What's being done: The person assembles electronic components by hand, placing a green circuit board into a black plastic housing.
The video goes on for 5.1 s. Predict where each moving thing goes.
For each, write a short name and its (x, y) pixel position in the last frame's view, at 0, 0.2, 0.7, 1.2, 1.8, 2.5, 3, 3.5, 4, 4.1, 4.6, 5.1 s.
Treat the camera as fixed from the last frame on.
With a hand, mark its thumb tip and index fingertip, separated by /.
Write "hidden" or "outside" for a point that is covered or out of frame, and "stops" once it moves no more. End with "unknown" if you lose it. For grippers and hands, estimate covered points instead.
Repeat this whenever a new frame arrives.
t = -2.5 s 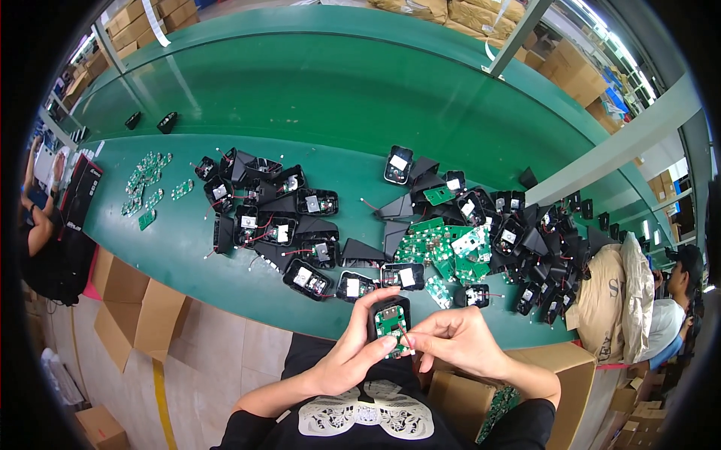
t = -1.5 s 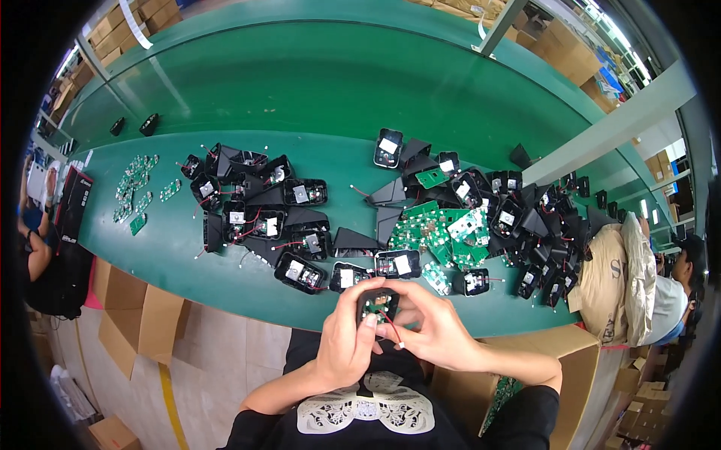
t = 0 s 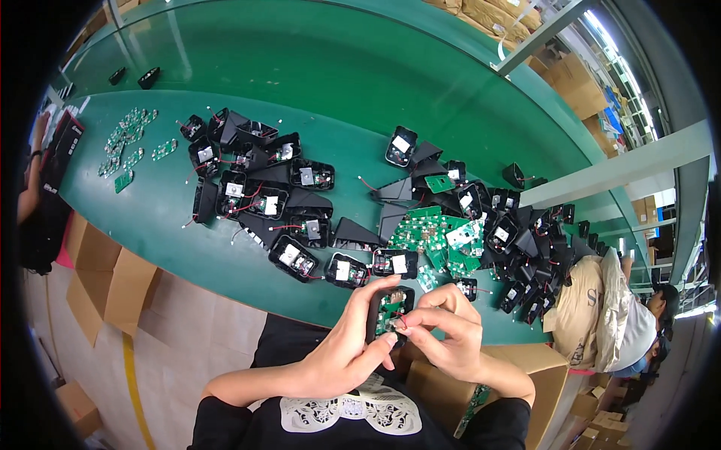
black plastic housing: (390, 314) (391, 313) (399, 317) (397, 322) (402, 335) (392, 316) (394, 325) (388, 327) (372, 320) (363, 318) (348, 291) (225, 75)
green circuit board: (391, 313) (391, 312) (397, 317) (398, 323) hidden hidden hidden hidden hidden hidden (348, 290) (226, 73)
left hand: (392, 335)/(390, 277) (397, 337)/(390, 276) (406, 342)/(394, 280) (403, 347)/(392, 286) (405, 353)/(409, 306) (379, 324)/(402, 286) (392, 353)/(403, 290) (389, 346)/(395, 294) (376, 328)/(377, 294) (373, 326)/(364, 291) (349, 299)/(351, 246) (224, 68)/(221, 74)
right hand: (403, 325)/(402, 314) (404, 324)/(405, 313) (412, 323)/(418, 321) (409, 336)/(414, 329) (408, 345)/(424, 327) (409, 322)/(417, 307) (410, 336)/(406, 332) (399, 334)/(405, 324) (385, 326)/(394, 312) (377, 326)/(385, 311) (408, 298)/(403, 279) (442, 258)/(441, 245)

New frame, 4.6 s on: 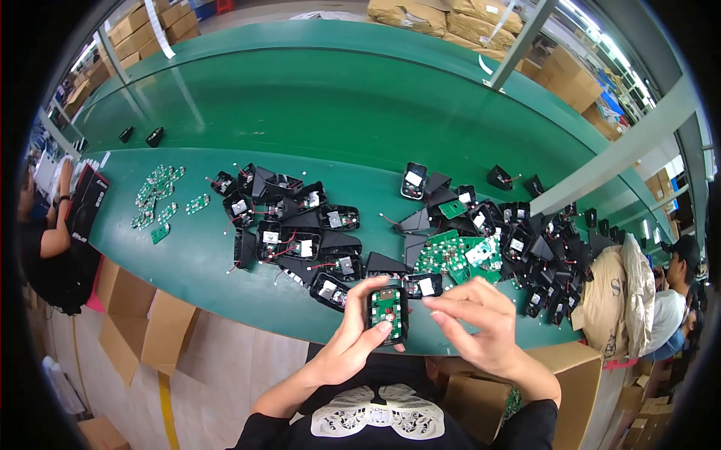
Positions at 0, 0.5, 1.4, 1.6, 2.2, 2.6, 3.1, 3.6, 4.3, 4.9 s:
black plastic housing: (386, 314) (246, 128) (236, 124) stops
green circuit board: (386, 313) (246, 128) (234, 120) stops
black plastic housing: (413, 181) (413, 181) (411, 191) (410, 192) (412, 313) (411, 314) (417, 318) (423, 336) (427, 337) (430, 340)
green circuit board: hidden hidden hidden (447, 260) (454, 308) (441, 332) (434, 329) (427, 340) (431, 342) (433, 345)
left hand: (388, 320)/(385, 276) (243, 122)/(240, 128) (401, 183)/(420, 174) (394, 191)/(418, 182) (411, 312)/(426, 298) (410, 320)/(423, 291) (417, 321)/(432, 293) (417, 346)/(434, 305) (433, 355)/(434, 303) (437, 351)/(437, 309)
right hand: (438, 313)/(432, 298) (467, 277)/(464, 265) (453, 276)/(443, 261) (465, 263)/(468, 256) (468, 304)/(458, 286) (462, 321)/(454, 293) (452, 328)/(449, 301) (444, 332)/(442, 308) (441, 341)/(450, 322) (443, 337)/(451, 321)

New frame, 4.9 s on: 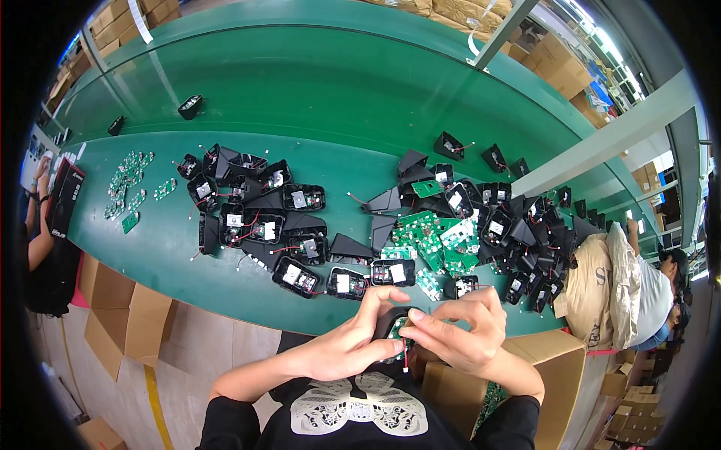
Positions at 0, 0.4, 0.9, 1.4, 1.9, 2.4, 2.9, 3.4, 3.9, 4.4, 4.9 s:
black plastic housing: (393, 331) (393, 316) (382, 311) (392, 307) (387, 320) (397, 324) (401, 334) (382, 315) (391, 323) (384, 321) (381, 327)
green circuit board: (398, 335) (395, 316) (383, 314) (385, 318) (387, 322) (397, 323) (395, 324) (394, 326) (392, 328) (383, 321) (320, 212)
left hand: (402, 342)/(404, 296) (393, 326)/(392, 283) (382, 318)/(379, 283) (380, 320)/(401, 280) (384, 339)/(393, 284) (396, 345)/(397, 288) (399, 353)/(399, 301) (383, 315)/(391, 292) (396, 343)/(388, 285) (394, 343)/(375, 287) (391, 337)/(381, 300)
right hand: (410, 327)/(416, 310) (407, 324)/(407, 282) (388, 326)/(391, 288) (392, 338)/(392, 333) (407, 331)/(406, 321) (405, 333)/(410, 325) (409, 339)/(417, 328) (403, 330)/(400, 313) (408, 327)/(407, 315) (406, 334)/(395, 315) (403, 329)/(408, 318)

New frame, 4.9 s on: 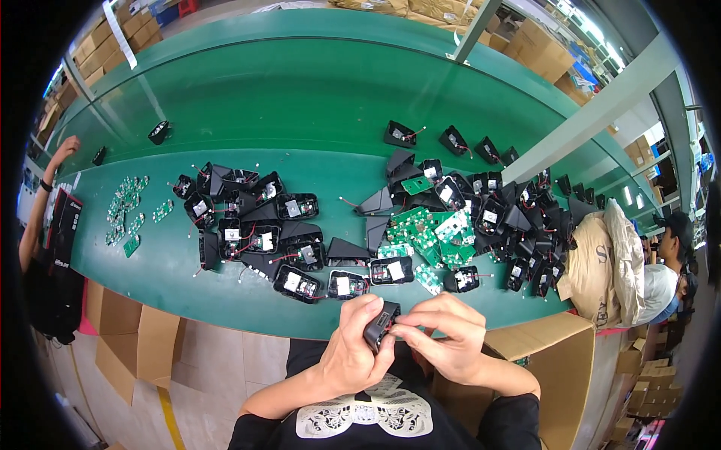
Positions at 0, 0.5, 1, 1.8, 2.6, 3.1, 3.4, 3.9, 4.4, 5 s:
black plastic housing: (381, 325) (381, 324) (239, 99) (212, 114) stops
green circuit board: (301, 205) (259, 136) (239, 100) (212, 110) stops
black plastic housing: (375, 202) (375, 202) (375, 202) (378, 201) (376, 199) (392, 257) (378, 289) (379, 297) (381, 296) (384, 306)
green circuit board: hidden hidden hidden (409, 228) (458, 257) (427, 262) (414, 278) (406, 297) (406, 297) (394, 314)
left hand: (392, 335)/(375, 297) (389, 334)/(374, 299) (237, 92)/(235, 91) (376, 218)/(368, 196) (367, 208)/(371, 191) (372, 272)/(407, 233) (384, 299)/(358, 233) (376, 306)/(388, 260) (382, 306)/(394, 262) (393, 325)/(385, 275)
right hand: (402, 325)/(405, 314) (396, 330)/(392, 320) (455, 267)/(451, 257) (427, 249)/(420, 237) (469, 252)/(463, 243) (447, 250)/(442, 233) (428, 268)/(415, 244) (421, 283)/(409, 260) (420, 285)/(409, 260) (404, 307)/(401, 276)

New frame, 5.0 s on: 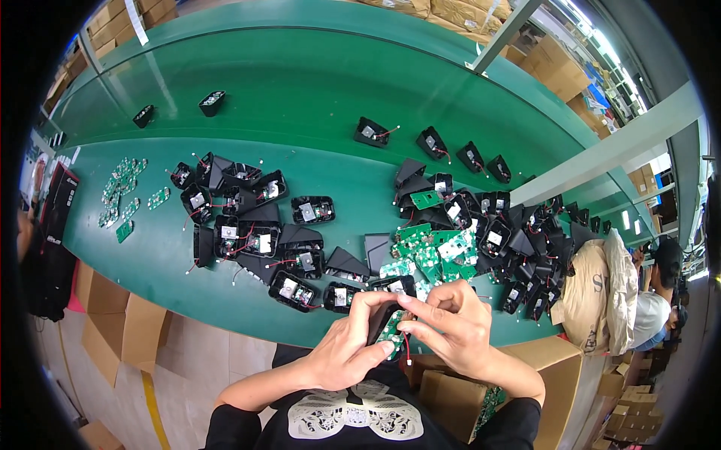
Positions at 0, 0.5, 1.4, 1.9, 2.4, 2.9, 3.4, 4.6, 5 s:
black plastic housing: (386, 327) (388, 336) (383, 305) (386, 307) (390, 329) (400, 332) (407, 342) (417, 349) (416, 351)
green circuit board: (393, 333) (394, 337) hidden hidden (394, 329) (407, 335) (415, 343) (422, 350) (422, 353)
left hand: (391, 343)/(388, 292) (388, 345)/(392, 298) (368, 316)/(390, 278) (364, 317)/(395, 280) (397, 348)/(397, 297) (412, 360)/(402, 295) (420, 370)/(407, 301) (427, 372)/(411, 307) (429, 371)/(415, 317)
right hand: (403, 325)/(405, 297) (408, 326)/(409, 296) (410, 333)/(404, 333) (399, 335)/(393, 331) (409, 339)/(409, 325) (410, 346)/(418, 335) (409, 351)/(423, 341) (415, 357)/(432, 350) (414, 356)/(431, 348)

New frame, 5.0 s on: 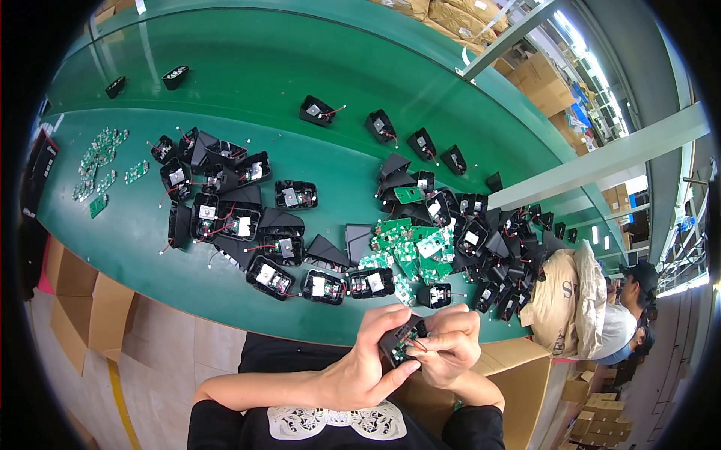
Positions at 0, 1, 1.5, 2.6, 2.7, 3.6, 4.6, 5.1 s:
black plastic housing: (402, 341) (376, 317) (373, 316) (368, 329) (366, 331) (337, 300) (204, 83) (196, 66)
green circuit board: (404, 344) hidden hidden hidden hidden (337, 300) (207, 81) (195, 64)
left hand: (411, 363)/(400, 307) (375, 317)/(404, 311) (367, 337)/(385, 282) (366, 341)/(375, 300) (362, 338)/(375, 302) (336, 314)/(328, 255) (205, 78)/(207, 71) (263, 101)/(290, 82)
right hand: (396, 348)/(414, 340) (404, 321)/(395, 301) (396, 331)/(387, 318) (383, 333)/(388, 321) (384, 327)/(388, 318) (382, 317)/(368, 300) (421, 272)/(407, 255) (399, 265)/(397, 247)

